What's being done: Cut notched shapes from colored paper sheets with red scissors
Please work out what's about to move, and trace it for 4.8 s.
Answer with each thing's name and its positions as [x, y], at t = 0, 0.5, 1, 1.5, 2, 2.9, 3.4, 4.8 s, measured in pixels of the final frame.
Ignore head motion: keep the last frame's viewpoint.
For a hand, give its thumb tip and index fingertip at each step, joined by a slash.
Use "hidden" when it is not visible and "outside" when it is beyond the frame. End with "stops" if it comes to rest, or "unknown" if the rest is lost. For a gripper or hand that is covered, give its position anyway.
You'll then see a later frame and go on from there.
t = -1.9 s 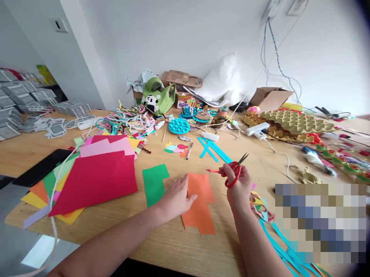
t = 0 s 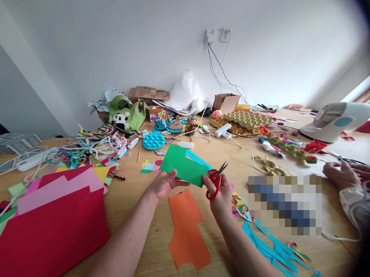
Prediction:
green paper sheet: [183, 166] [179, 165] [181, 165] [181, 166] [181, 160] [177, 160] [180, 166] [170, 162]
red scissors: [215, 180] [209, 180] [209, 181] [209, 182] [212, 180] [212, 181] [214, 180] [199, 186]
left hand: [176, 168]/[185, 165] [184, 170]/[186, 167] [176, 162]/[175, 158] [182, 169]/[183, 161] [175, 164]/[177, 148] [174, 159]/[183, 159] [187, 171]/[187, 169] [183, 167]/[181, 167]
right hand: [204, 176]/[210, 177] [199, 178]/[207, 177] [198, 179]/[206, 178] [199, 178]/[207, 178] [202, 176]/[208, 176] [201, 176]/[206, 178] [206, 175]/[210, 176] [191, 181]/[193, 187]

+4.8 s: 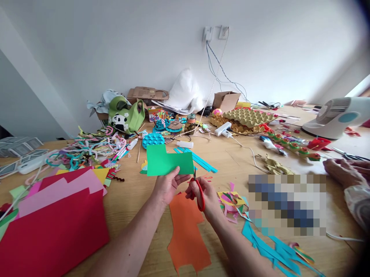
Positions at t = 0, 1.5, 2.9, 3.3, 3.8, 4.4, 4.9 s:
left hand: [182, 167]/[180, 167] [184, 167]/[181, 167] [186, 171]/[183, 170] [187, 172]/[184, 173] stops

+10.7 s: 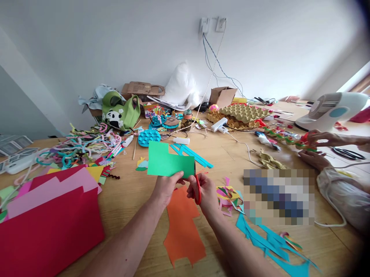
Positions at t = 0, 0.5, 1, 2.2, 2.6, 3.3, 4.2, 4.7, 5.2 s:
green paper sheet: [170, 162] [170, 163] [166, 162] [161, 159] [162, 160] stops
red scissors: [197, 183] [197, 183] [196, 183] [189, 187] stops
left hand: [183, 172]/[182, 174] [184, 172]/[182, 174] [182, 170]/[180, 170] [179, 166]/[176, 164] [180, 166]/[176, 164] stops
right hand: [189, 175]/[193, 184] [189, 176]/[194, 184] [188, 175]/[193, 184] [180, 181]/[185, 188] [180, 181]/[185, 188] [180, 181]/[186, 188] stops

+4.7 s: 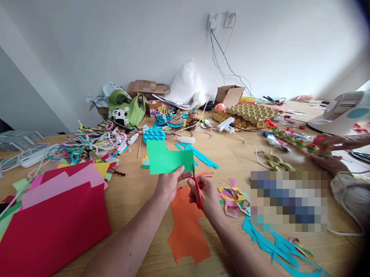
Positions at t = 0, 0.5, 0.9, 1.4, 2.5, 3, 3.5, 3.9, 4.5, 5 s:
left hand: [188, 167]/[182, 161] [188, 167]/[182, 161] [188, 167]/[184, 162] [188, 168]/[184, 161] [189, 169]/[186, 165] [189, 169]/[186, 168] [189, 170]/[185, 166] [189, 171]/[186, 168] stops
right hand: [186, 180]/[194, 187] [186, 180]/[194, 187] [187, 179]/[195, 186] [187, 179]/[195, 187] [189, 178]/[194, 186] [190, 177]/[194, 185] stops

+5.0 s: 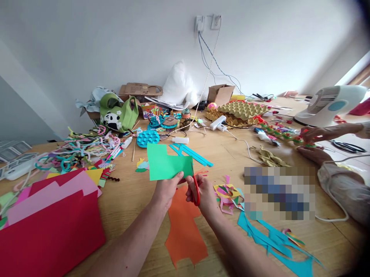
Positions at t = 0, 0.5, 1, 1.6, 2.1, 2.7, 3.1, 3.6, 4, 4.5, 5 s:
green paper sheet: [169, 165] [170, 166] [171, 166] [171, 166] [171, 166] [172, 166] [172, 167] [164, 164] [159, 162] stops
left hand: [185, 172]/[181, 169] [187, 172]/[183, 170] [187, 173]/[184, 170] [187, 173]/[185, 170] [186, 174]/[182, 174] [187, 174]/[183, 175] [186, 175]/[184, 174] [182, 170]/[178, 169] [177, 166]/[174, 163] stops
right hand: [186, 175]/[191, 184] [186, 176]/[192, 185] [187, 175]/[193, 184] [188, 173]/[193, 184] [189, 173]/[193, 184] [189, 173]/[194, 184] [189, 172]/[194, 184] [189, 172]/[189, 183] [181, 178]/[187, 187] [179, 181]/[187, 188] [179, 181]/[187, 188]

